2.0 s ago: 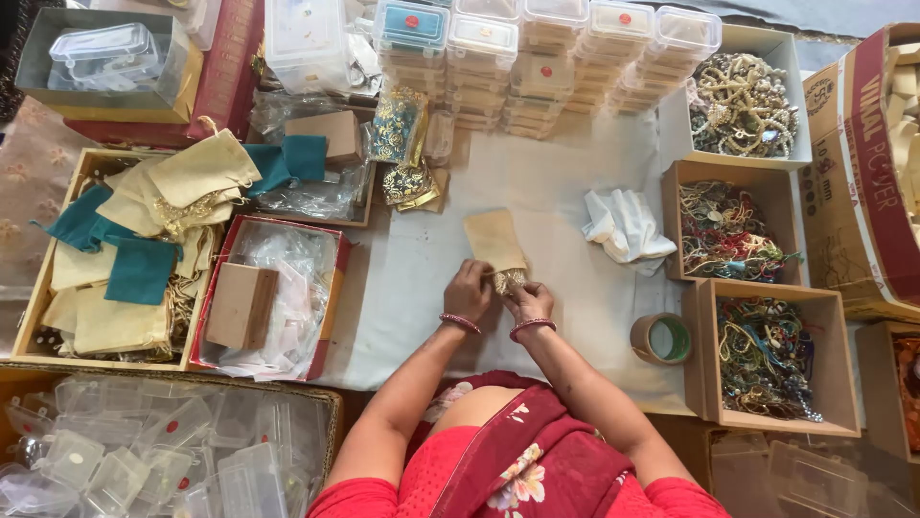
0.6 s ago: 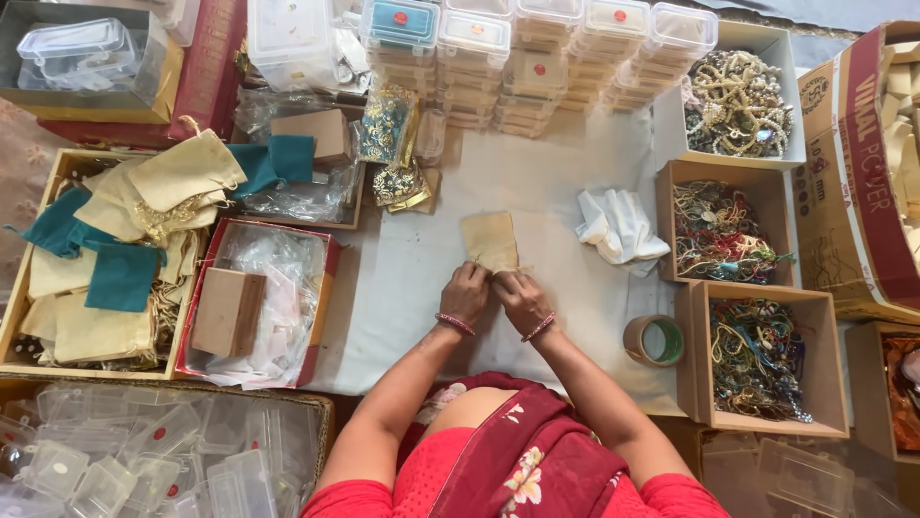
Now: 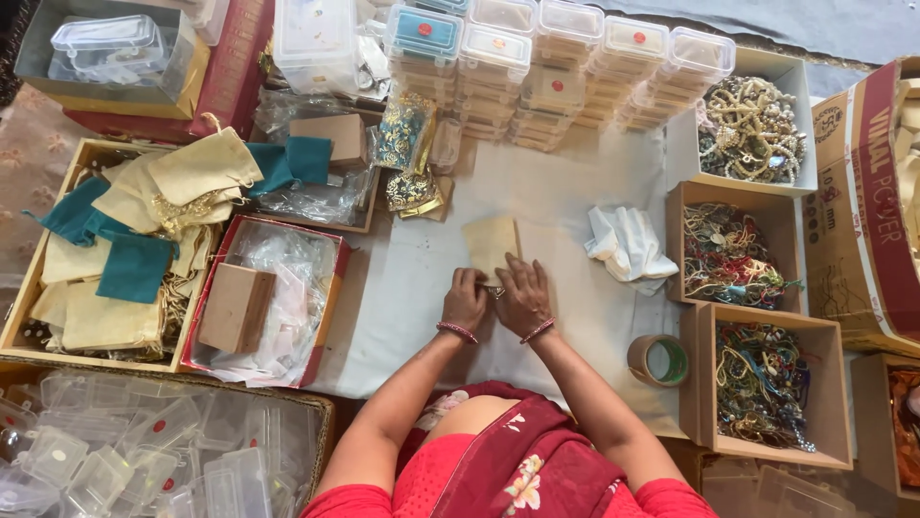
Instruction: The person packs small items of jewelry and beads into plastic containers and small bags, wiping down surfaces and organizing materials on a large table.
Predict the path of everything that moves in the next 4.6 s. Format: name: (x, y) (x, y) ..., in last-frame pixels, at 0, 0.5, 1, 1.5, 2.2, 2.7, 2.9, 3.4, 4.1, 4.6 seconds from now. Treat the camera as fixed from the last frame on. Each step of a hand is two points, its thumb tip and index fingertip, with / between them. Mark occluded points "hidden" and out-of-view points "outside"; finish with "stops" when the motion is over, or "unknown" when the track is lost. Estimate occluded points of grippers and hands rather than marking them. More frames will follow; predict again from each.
beige drawstring pouch: (492, 248) (500, 258) (497, 262) (502, 266) (505, 259) (505, 258) (502, 259) (502, 258) (505, 260) (510, 299)
left hand: (483, 286)/(482, 275) (493, 295)/(486, 276) (489, 297)/(484, 291) (479, 309)/(481, 285) (491, 291)/(491, 286) (502, 296)/(501, 292) (499, 293)/(501, 286) (496, 299)/(495, 294) (494, 308)/(503, 290) (502, 289)/(500, 284)
right hand: (495, 292)/(498, 268) (499, 294)/(500, 271) (492, 292)/(502, 271) (504, 301)/(509, 277) (517, 297)/(509, 293) (513, 301)/(512, 294) (516, 294)/(513, 290) (508, 291)/(505, 287) (519, 294)/(507, 282) (517, 288)/(516, 284)

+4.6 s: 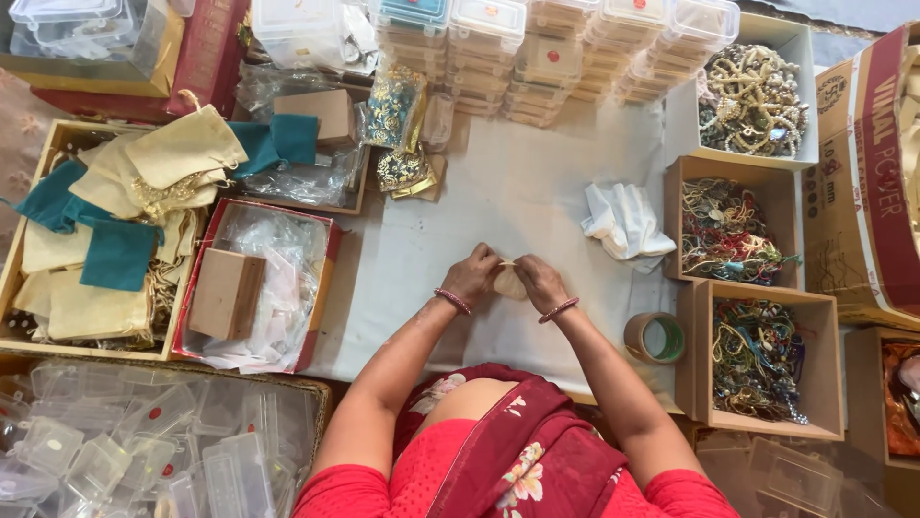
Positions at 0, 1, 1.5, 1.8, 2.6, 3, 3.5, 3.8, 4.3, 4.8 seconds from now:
beige drawstring pouch: (509, 279) (520, 292) (532, 290) (529, 286) (521, 294) (536, 277) (533, 281) (535, 283) (540, 280) (570, 276)
clear hinged plastic box: hidden hidden hidden hidden hidden hidden hidden hidden (169, 394) (514, 253)
left hand: (501, 269)/(499, 264) (516, 288)/(513, 283) (526, 286)/(527, 281) (525, 278)/(517, 282) (518, 279)/(515, 256) (271, 273)/(252, 269) (302, 403)/(260, 390) (302, 415)/(271, 388) (177, 408)/(134, 395) (476, 270)/(483, 266)
right hand: (517, 268)/(515, 264) (535, 291)/(536, 288) (536, 286)/(540, 285) (541, 277)/(542, 280) (520, 289)/(517, 285) (551, 265)/(537, 261) (551, 268)/(536, 262) (552, 271)/(538, 263) (557, 269)/(542, 261) (578, 271)/(578, 257)

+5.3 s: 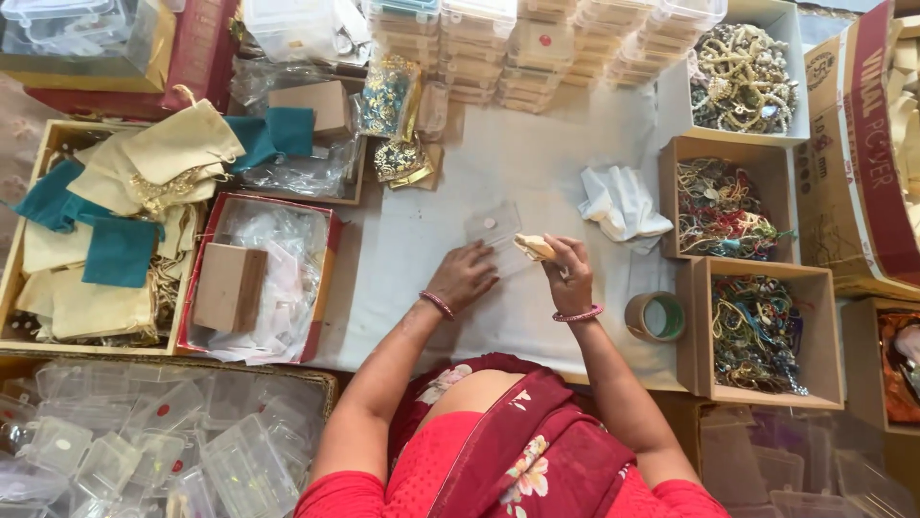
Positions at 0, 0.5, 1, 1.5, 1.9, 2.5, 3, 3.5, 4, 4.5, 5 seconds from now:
beige drawstring pouch: (536, 249) (562, 252) (610, 255) stops
clear hinged plastic box: (500, 240) (500, 237) (495, 237) (479, 243) (486, 223) (492, 226) stops
white wiping cloth: (621, 203) (621, 203) (610, 194) (476, 212) (493, 208) (510, 214) (495, 233) (496, 253) (486, 248) (512, 250) (543, 266)
left hand: (495, 282)/(491, 271) (486, 272)/(475, 270) (486, 274)/(464, 224) (486, 275)/(464, 232) (489, 269)/(468, 230) (489, 265)/(468, 227) (485, 268)/(465, 227) (489, 265)/(468, 227) (486, 271)/(475, 230) stops
right hand: (544, 260)/(547, 237) (570, 242)/(579, 233) (591, 221)/(604, 211) (486, 240)/(471, 219) (491, 217)/(494, 212) (520, 246)/(511, 224) (507, 264)/(492, 238) (508, 250)/(511, 243) (496, 260)/(490, 258) (494, 269)/(477, 257) (491, 262)/(502, 254)

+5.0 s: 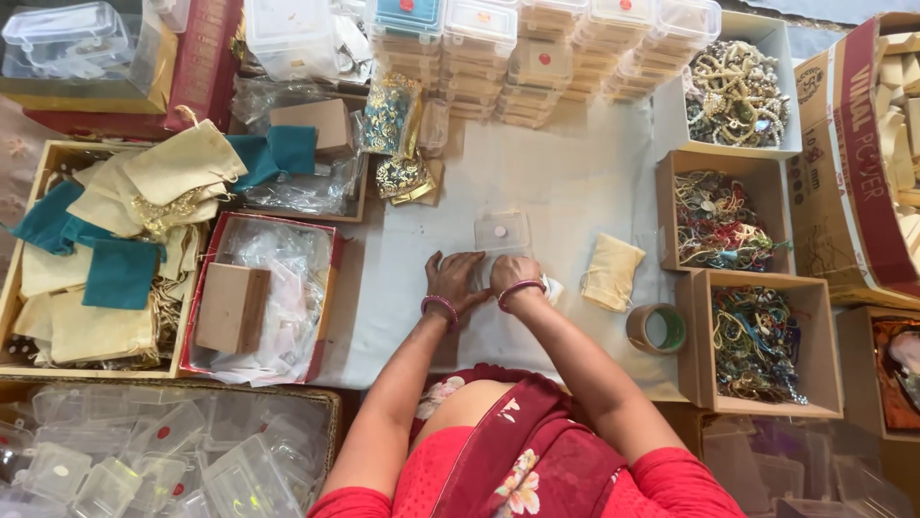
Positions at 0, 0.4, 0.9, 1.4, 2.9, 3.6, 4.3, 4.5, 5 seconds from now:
clear hinged plastic box: (502, 246) (505, 242) (494, 251) (501, 257) (502, 265) (503, 261) (501, 240) (507, 241) (498, 241)
white wiping cloth: (546, 285) (502, 269) (495, 219) (501, 231) (514, 238) (502, 238) (510, 255) (546, 279) (495, 269)
right hand: (495, 282)/(505, 273) (501, 251)/(493, 247) (504, 244)/(486, 229) (506, 253)/(492, 231) (512, 250)/(502, 240) (512, 252)/(495, 252) (515, 267)/(513, 260) (502, 270)/(507, 260) (506, 275)/(496, 280)

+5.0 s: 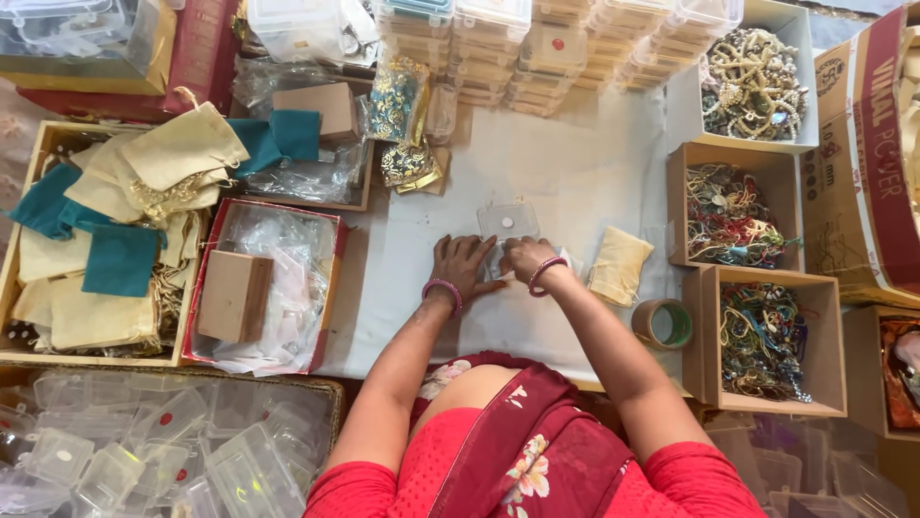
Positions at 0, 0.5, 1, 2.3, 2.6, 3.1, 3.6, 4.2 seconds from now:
clear hinged plastic box: (507, 236) (507, 234) (511, 236) (496, 246) (487, 248) (498, 247) (498, 250) (499, 256)
white wiping cloth: (503, 263) (506, 258) (530, 299) (508, 214) (490, 230) (492, 234) (499, 234) (511, 250)
left hand: (503, 289)/(491, 237) (499, 284)/(488, 240) (501, 286)/(487, 239) (468, 224)/(485, 230) (467, 228)/(484, 233) (469, 227)/(483, 234) (472, 235)/(484, 236) (488, 245)/(487, 243)
right hand: (514, 270)/(504, 275) (500, 275)/(502, 259) (506, 267)/(513, 263) (502, 242)/(504, 221) (483, 268)/(485, 233) (474, 273)/(482, 234) (475, 275)/(485, 236) (490, 292)/(509, 250)

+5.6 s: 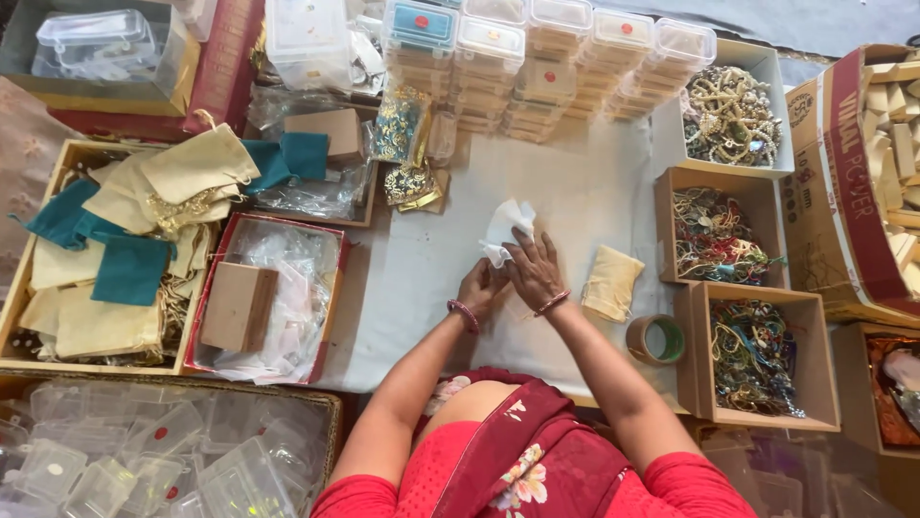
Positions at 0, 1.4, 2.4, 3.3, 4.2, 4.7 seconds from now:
beige drawstring pouch: (611, 282) (611, 282) (611, 282) (611, 282) (591, 233) (511, 266)
clear hinged plastic box: (500, 268) (515, 258) (519, 260) (520, 268) (524, 257) (523, 259)
white wiping cloth: (507, 232) (537, 243) (517, 273) (513, 241) (592, 194) (592, 194)
left hand: (505, 275)/(504, 266) (483, 288)/(491, 276) (495, 301)/(504, 261) (499, 300)/(503, 267) (523, 276)/(521, 241) (488, 298)/(495, 288)
right hand: (508, 267)/(505, 247) (547, 271)/(547, 252) (520, 284)/(507, 281) (538, 244)/(520, 236) (608, 241)/(603, 229) (533, 302)/(526, 285)

